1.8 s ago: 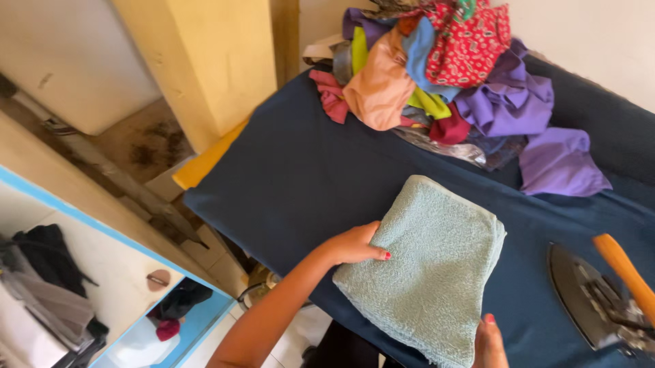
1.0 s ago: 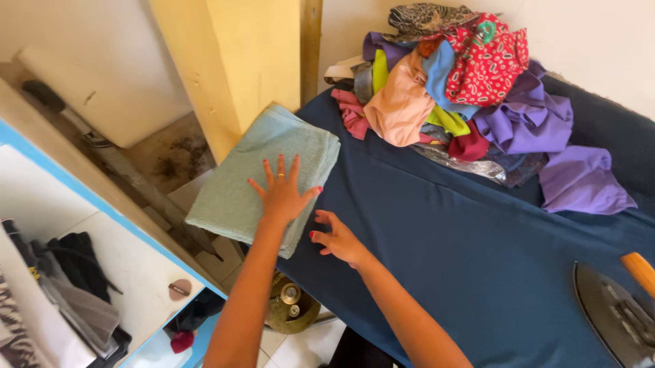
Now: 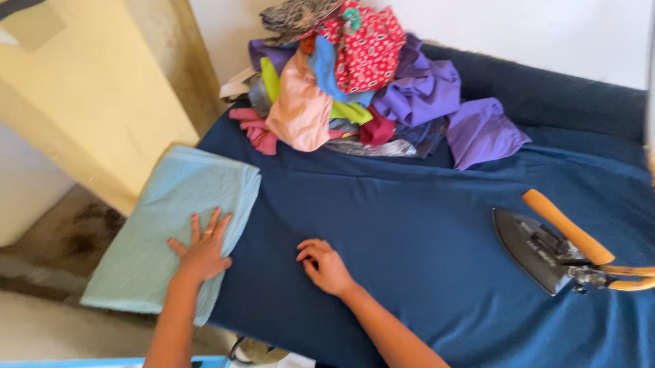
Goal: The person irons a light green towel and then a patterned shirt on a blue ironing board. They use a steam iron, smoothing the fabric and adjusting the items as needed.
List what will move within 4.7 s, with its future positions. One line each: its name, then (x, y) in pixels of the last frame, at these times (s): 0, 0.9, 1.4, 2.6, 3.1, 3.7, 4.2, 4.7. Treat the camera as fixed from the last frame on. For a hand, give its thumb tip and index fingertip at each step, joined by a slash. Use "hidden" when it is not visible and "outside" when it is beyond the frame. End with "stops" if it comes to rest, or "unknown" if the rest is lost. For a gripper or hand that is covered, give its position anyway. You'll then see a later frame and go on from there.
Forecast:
dark blue and brown patterned shirt: (422, 135) (422, 135) (436, 74) (390, 143) (471, 213) (603, 326) outside outside
left hand: (228, 266)/(227, 217) (408, 170)/(396, 137) (406, 172)/(397, 142) (388, 67)/(390, 57) (358, 40)/(357, 38) (396, 91)/(388, 58) outside/(535, 341) (498, 326)/(500, 315)
right hand: (306, 261)/(302, 258) (417, 146)/(427, 131) (448, 40)/(453, 48) (424, 174)/(420, 184) unknown

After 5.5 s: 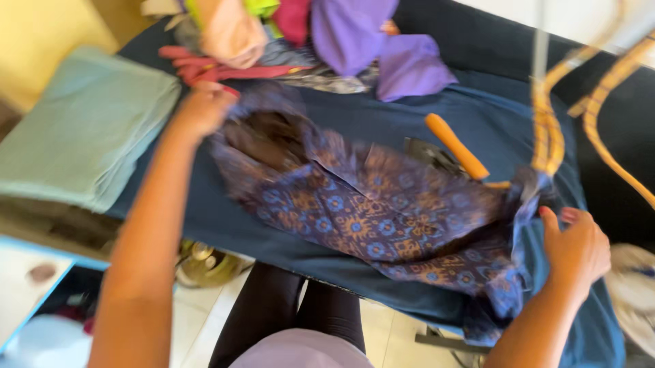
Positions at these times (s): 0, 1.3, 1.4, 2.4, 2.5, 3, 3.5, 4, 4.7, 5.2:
dark blue and brown patterned shirt: (379, 210) (358, 210) (354, 208) (358, 200) (354, 202) (367, 215) (426, 24) (347, 155) (349, 151) (343, 162)
steam iron with wooden handle: (445, 155) (445, 155) (445, 155) (474, 139) stops
left hand: (235, 94)/(216, 97) (291, 174)/(297, 164) (285, 176)/(280, 180) (262, 149)/(264, 137) (269, 142)/(271, 130) (296, 154)/(302, 131) (253, 32)/(252, 6) (301, 177)/(309, 159) (333, 14)/outside (304, 203)/(319, 183)
right hand: (543, 211)/(564, 217) (414, 226)/(418, 222) (411, 242)/(412, 239) (481, 120)/(504, 118) (470, 123)/(490, 112) (477, 218)/(480, 209) (532, 139)/(567, 98) (420, 270)/(435, 238) (506, 293)/(517, 277) (454, 284)/(475, 255)

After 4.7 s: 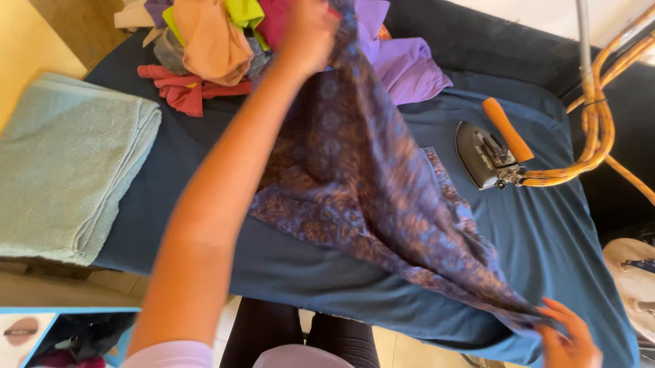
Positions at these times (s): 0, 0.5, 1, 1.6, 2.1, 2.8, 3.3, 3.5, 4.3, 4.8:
dark blue and brown patterned shirt: (363, 179) (354, 190) (340, 199) (358, 256) (381, 20) (360, 216) (344, 230) (335, 251) (339, 231) (335, 237)
left hand: (340, 34)/outside (319, 239)/(334, 216) (238, 238)/(237, 196) (224, 195)/(227, 190) unknown
right hand: (535, 315)/(545, 297) (482, 310)/(502, 279) (443, 293)/(446, 260) (556, 260)/(548, 248) (643, 129)/(649, 106) (525, 331)/(544, 322) (536, 357)/(568, 353) outside/(564, 359) (518, 254)/(550, 258) (514, 297)/(537, 303)

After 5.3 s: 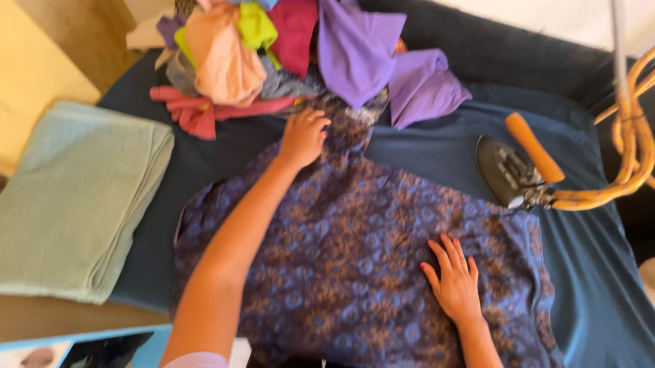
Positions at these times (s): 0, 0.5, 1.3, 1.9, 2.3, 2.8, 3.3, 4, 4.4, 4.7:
dark blue and brown patterned shirt: (358, 256) (357, 241) (359, 235) (363, 255) (357, 261) (353, 256) (344, 259) (346, 252) stops
steam iron with wooden handle: (515, 168) (515, 168) (515, 168) (515, 168) (515, 168) (515, 168) (515, 168) (515, 168) (514, 173) (576, 201)
left hand: (327, 132)/(327, 116) (344, 104)/(323, 108) (346, 99)/(352, 81) (322, 191)/(323, 162) (222, 194)/(195, 179) (194, 208)/(176, 202) (278, 241)/(270, 205) (406, 236)/(396, 203) (416, 234)/(418, 206) (415, 234)/(420, 206)
right hand: (425, 266)/(436, 242) (428, 262)/(435, 243) (430, 262)/(436, 243) (546, 260)/(569, 252) (532, 250)/(556, 239) (540, 358)/(571, 355) outside (524, 199)/(542, 184) (533, 166)/(546, 157) (592, 192)/(606, 185)

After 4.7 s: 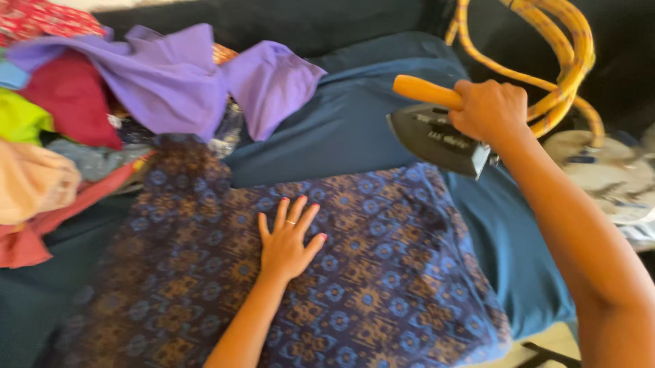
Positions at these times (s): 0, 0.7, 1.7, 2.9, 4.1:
steam iron with wooden handle: (445, 131) (406, 193) (339, 235) (207, 244) (240, 310)
left hand: (322, 236)/(314, 205) (313, 245)/(304, 212) (89, 286)/(87, 289) (89, 289)/(94, 285) (74, 317)/(61, 326)
right hand: (454, 116)/(462, 103) (416, 180)/(419, 164) (335, 221)/(348, 202) (175, 232)/(202, 213) (220, 318)/(228, 289)

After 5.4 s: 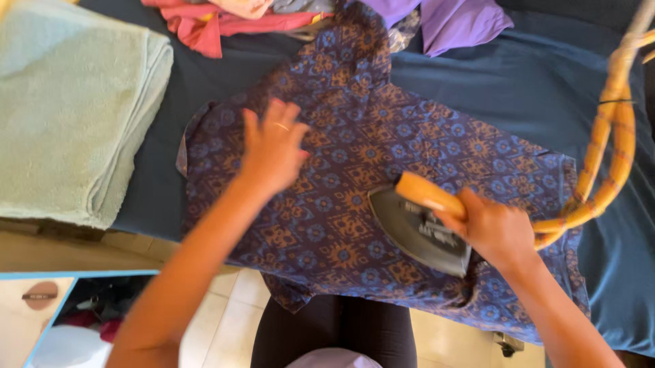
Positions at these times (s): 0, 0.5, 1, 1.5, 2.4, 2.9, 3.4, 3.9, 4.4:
steam iron with wooden handle: (425, 223) (438, 147) (504, 290) (528, 163) (432, 149) (353, 106) (319, 94) (316, 179) (295, 169)
left hand: (300, 157)/(297, 132) (353, 174)/(344, 137) (348, 179)/(343, 141) (346, 180)/(341, 142) (266, 119)/(255, 87) (260, 111)/(247, 85) (244, 101)/(236, 99) (240, 89)/(232, 79) (215, 131)/(206, 117)
right hand: (438, 212)/(466, 208) (443, 125)/(461, 125) (533, 316)/(535, 286) (540, 145)/(564, 142) (445, 125)/(459, 119) (350, 82)/(370, 75) (309, 64)/(335, 62) (315, 166)/(335, 150) (288, 154)/(311, 142)

